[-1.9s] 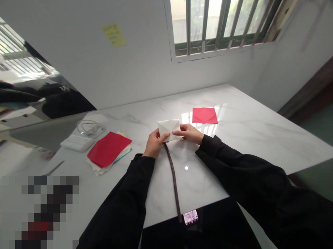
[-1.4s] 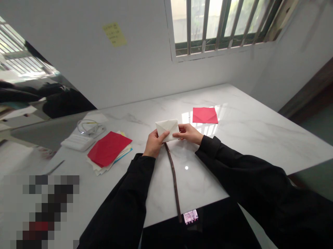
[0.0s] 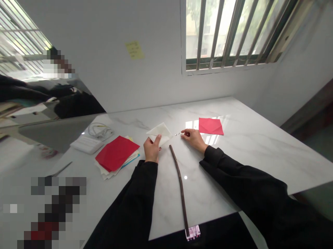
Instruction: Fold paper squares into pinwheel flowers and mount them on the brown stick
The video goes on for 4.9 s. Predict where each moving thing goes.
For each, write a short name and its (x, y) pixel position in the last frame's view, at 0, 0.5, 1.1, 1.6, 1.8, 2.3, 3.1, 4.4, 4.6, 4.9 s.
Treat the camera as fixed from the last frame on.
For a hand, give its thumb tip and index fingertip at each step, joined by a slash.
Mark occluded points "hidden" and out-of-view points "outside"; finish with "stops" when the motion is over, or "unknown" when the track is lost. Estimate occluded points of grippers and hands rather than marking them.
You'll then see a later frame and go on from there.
white folded paper square: (159, 134) (163, 137) (174, 140) (177, 142) (179, 141) (180, 142) stops
small metal thumbtack: (178, 133) (179, 135) (188, 141) (185, 141) (183, 143) (182, 144) (182, 143) hidden hidden hidden
left hand: (162, 134)/(159, 135) (164, 135)/(163, 137) (175, 139)/(173, 141) (179, 140)/(177, 141) (181, 140)/(178, 143) (182, 141)/(181, 142) stops
right hand: (182, 136)/(181, 133) (181, 135)/(181, 136) (187, 137)/(189, 140) (185, 140)/(185, 140) (182, 143)/(182, 143) (182, 144)/(182, 143) (182, 142)/(183, 143) (183, 141)/(185, 127) (182, 141)/(184, 128) (182, 141)/(183, 130)

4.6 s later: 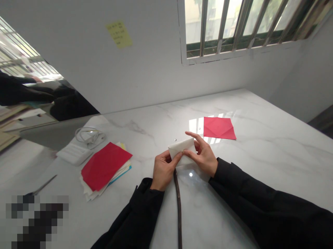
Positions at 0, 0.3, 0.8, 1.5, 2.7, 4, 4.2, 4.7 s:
white folded paper square: (183, 151) (183, 152) (183, 150) (190, 141) (190, 143) (194, 154) stops
brown stick: (179, 211) (179, 211) (179, 211) (179, 211) (155, 200) (172, 210) (172, 211) (169, 212)
small metal thumbtack: hidden hidden (183, 151) (191, 141) (190, 143) hidden hidden hidden
left hand: (185, 153)/(183, 150) (185, 152)/(182, 151) (183, 152)/(182, 148) (167, 148)/(167, 143) (173, 147)/(169, 141) (190, 161)/(185, 149) stops
right hand: (183, 151)/(185, 133) (183, 152)/(184, 136) (184, 151)/(186, 135) (192, 141)/(190, 139) (191, 144)/(188, 140) (189, 156)/(192, 153) stops

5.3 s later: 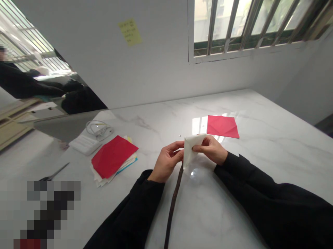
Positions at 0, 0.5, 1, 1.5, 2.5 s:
white folded paper square: (191, 149) (184, 143) (171, 131) (169, 120) (183, 124)
brown stick: (174, 197) (176, 196) (191, 188) (191, 172) (190, 184)
small metal thumbtack: (193, 149) (185, 143) (172, 131) (169, 120) (184, 124)
left hand: (189, 151)/(190, 144) (182, 144)/(184, 140) (173, 141)/(172, 135) (182, 144)/(180, 135) (188, 151)/(188, 144)
right hand: (192, 149)/(188, 144) (191, 143)/(187, 137) (178, 168)/(186, 174) (182, 152)/(188, 160) (204, 124)/(199, 131)

